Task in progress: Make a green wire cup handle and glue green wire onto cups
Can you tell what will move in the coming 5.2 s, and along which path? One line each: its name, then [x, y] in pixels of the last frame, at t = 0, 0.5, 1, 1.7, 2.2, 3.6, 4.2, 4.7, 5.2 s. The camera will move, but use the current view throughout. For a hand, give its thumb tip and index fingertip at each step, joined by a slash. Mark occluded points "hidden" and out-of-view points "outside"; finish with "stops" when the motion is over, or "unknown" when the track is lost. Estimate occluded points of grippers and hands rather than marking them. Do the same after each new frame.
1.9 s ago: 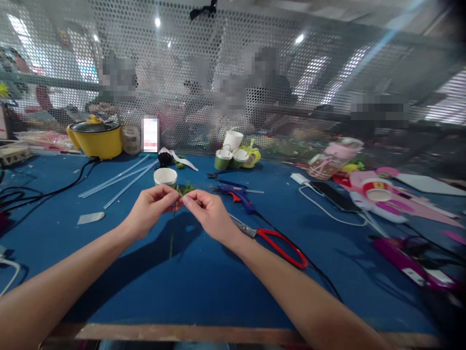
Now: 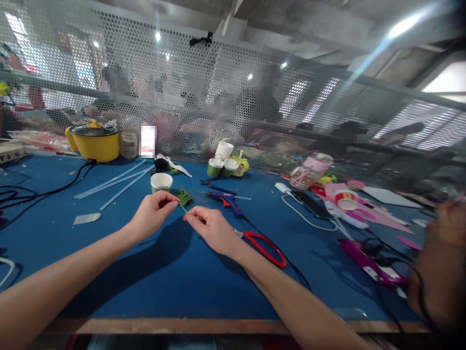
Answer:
red and yellow scissors: [246, 236] [246, 236] [242, 238] [249, 227] [205, 230] [194, 217] [193, 217] [192, 216] [200, 218]
short green wire piece: [182, 207] [180, 206] [179, 201] [177, 197] [173, 182] [173, 203] [174, 208] stops
left hand: [180, 203]/[179, 204] [180, 203]/[179, 204] [179, 201]/[178, 202] [177, 196]/[176, 198] [170, 182]/[172, 182] [178, 183]/[174, 186] [178, 183]/[174, 186] [179, 184]/[174, 187] [180, 186]/[176, 190]
right hand: [188, 215]/[184, 223] [224, 206]/[220, 204] [246, 249]/[239, 225] [237, 233]/[232, 223] [220, 225]/[191, 233] [187, 218]/[183, 214] [185, 220]/[182, 215] [185, 218]/[182, 214] [191, 213]/[189, 220]

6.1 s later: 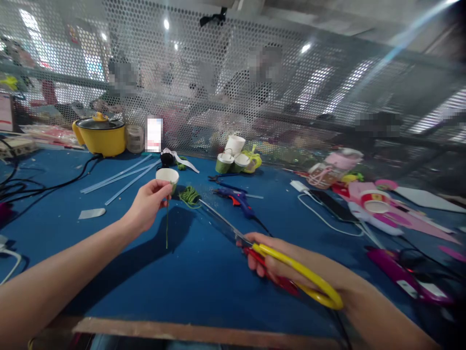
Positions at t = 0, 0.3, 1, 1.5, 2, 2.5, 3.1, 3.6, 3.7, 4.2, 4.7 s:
red and yellow scissors: [255, 248] [257, 254] [214, 229] [237, 229] [249, 245] stops
short green wire piece: [167, 209] [166, 205] [172, 213] [173, 221] [174, 235] [186, 208] [188, 207] [188, 204] [189, 203] [190, 209] [189, 210]
left hand: [176, 186]/[170, 190] [173, 186]/[170, 187] [180, 194]/[178, 197] [185, 195]/[180, 198] [195, 207]/[188, 210] [192, 207]/[187, 209] [190, 207]/[189, 208] [187, 205]/[188, 206] [186, 205]/[188, 206] [187, 211]/[189, 214] [189, 210]/[188, 213]
right hand: [255, 255]/[239, 246] [269, 231]/[239, 261] [219, 209]/[197, 233] [225, 236]/[230, 228] [200, 216]/[199, 211] [192, 208]/[191, 214] [191, 207]/[193, 214] [192, 202]/[192, 211] [195, 199]/[194, 207] [194, 207]/[194, 213] [190, 210]/[192, 216]

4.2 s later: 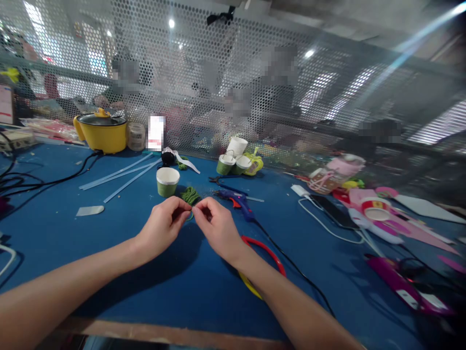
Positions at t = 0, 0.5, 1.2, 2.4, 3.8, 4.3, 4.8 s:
blue hot glue gun: [238, 199] [238, 199] [238, 199] [238, 199] [225, 208] stops
short green wire piece: [191, 210] [190, 211] [191, 208] [186, 207] [182, 198] stops
left hand: [187, 212]/[189, 214] [189, 210]/[188, 213] [189, 211]/[188, 209] [188, 205]/[184, 207] [181, 198]/[179, 200] stops
right hand: [195, 208]/[195, 214] [190, 210]/[192, 216] [193, 211]/[193, 217] [238, 184]/[238, 189] [217, 217]/[217, 219] [218, 218]/[218, 220] [219, 218]/[220, 223]

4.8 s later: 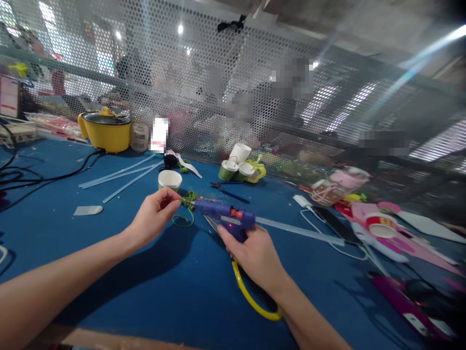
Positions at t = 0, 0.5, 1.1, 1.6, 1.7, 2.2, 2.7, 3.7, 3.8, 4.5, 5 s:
red and yellow scissors: [237, 265] [237, 265] [237, 265] [237, 265] [237, 265] [237, 265] [237, 265] [237, 265] [237, 265] [247, 263] [259, 255]
blue hot glue gun: [228, 216] [231, 215] [235, 209] [230, 214] [234, 209] [243, 207] [229, 214] [244, 205] [240, 205] [243, 208] [243, 208]
short green wire piece: [182, 201] [163, 227] [162, 227] [163, 227] [163, 227] [163, 228] [163, 228] [162, 228] [162, 228] [163, 230] [186, 217]
left hand: [182, 201]/[180, 203] [185, 202]/[180, 203] [184, 200]/[178, 202] [186, 201]/[179, 203] [186, 201]/[179, 203] [187, 202]/[179, 204] [187, 204]/[180, 205] [188, 206]/[181, 207] [188, 206]/[181, 208] [188, 206]/[181, 208] [196, 216]/[187, 218]
right hand: [221, 226]/[221, 231] [222, 226]/[228, 241] [223, 223]/[228, 238] [220, 225]/[226, 238] [222, 223]/[229, 239] [230, 220]/[233, 237] [223, 226]/[227, 234] [242, 205]/[247, 218] [240, 206]/[246, 218] [228, 241]/[230, 240] [213, 196]/[192, 206]

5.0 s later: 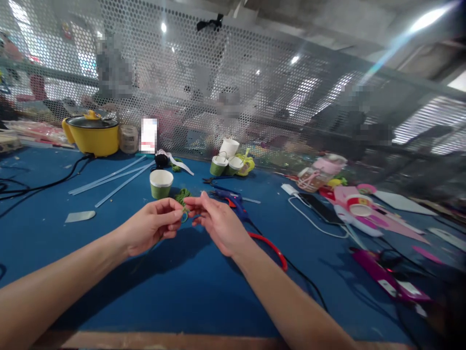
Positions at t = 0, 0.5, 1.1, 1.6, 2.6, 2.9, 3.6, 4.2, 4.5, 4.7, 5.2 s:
green wire bundle: [183, 196] [183, 196] [183, 196] [183, 198] [195, 155] stops
short green wire piece: [178, 213] [182, 214] [155, 224] [152, 221] [173, 201] [180, 211] [180, 212] [180, 212] [181, 214] [182, 214] [157, 238]
left hand: [187, 210]/[179, 214] [188, 213]/[180, 218] [178, 201]/[170, 202] [175, 199]/[168, 201] [179, 201]/[172, 204] [184, 210]/[178, 212] [185, 210]/[178, 213] [184, 210]/[177, 214] [186, 212]/[179, 216] stops
right hand: [202, 191]/[184, 202] [197, 206]/[190, 206] [199, 201]/[200, 214] [193, 200]/[180, 193] [187, 182]/[172, 195] [197, 194]/[178, 201] [189, 206]/[181, 204] [189, 205]/[182, 207] [190, 203]/[184, 208] [193, 201]/[182, 205] [194, 199]/[179, 211]

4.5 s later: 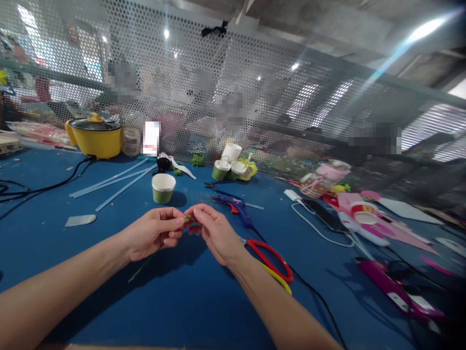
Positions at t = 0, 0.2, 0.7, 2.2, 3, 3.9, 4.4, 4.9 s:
short green wire piece: [183, 221] [184, 221] [158, 246] [181, 210] [180, 212] [178, 206] stops
left hand: [189, 219]/[181, 224] [189, 222]/[182, 226] [188, 222]/[181, 222] [181, 211]/[181, 218] [180, 213]/[176, 217] [177, 206]/[175, 211] [173, 205]/[172, 211] [183, 210]/[173, 212]
right hand: [193, 210]/[187, 215] [196, 207]/[184, 212] [197, 206]/[182, 218] [203, 199]/[186, 206] [199, 203]/[183, 205] [197, 204]/[181, 201] [188, 214]/[176, 201] [201, 206]/[202, 223]

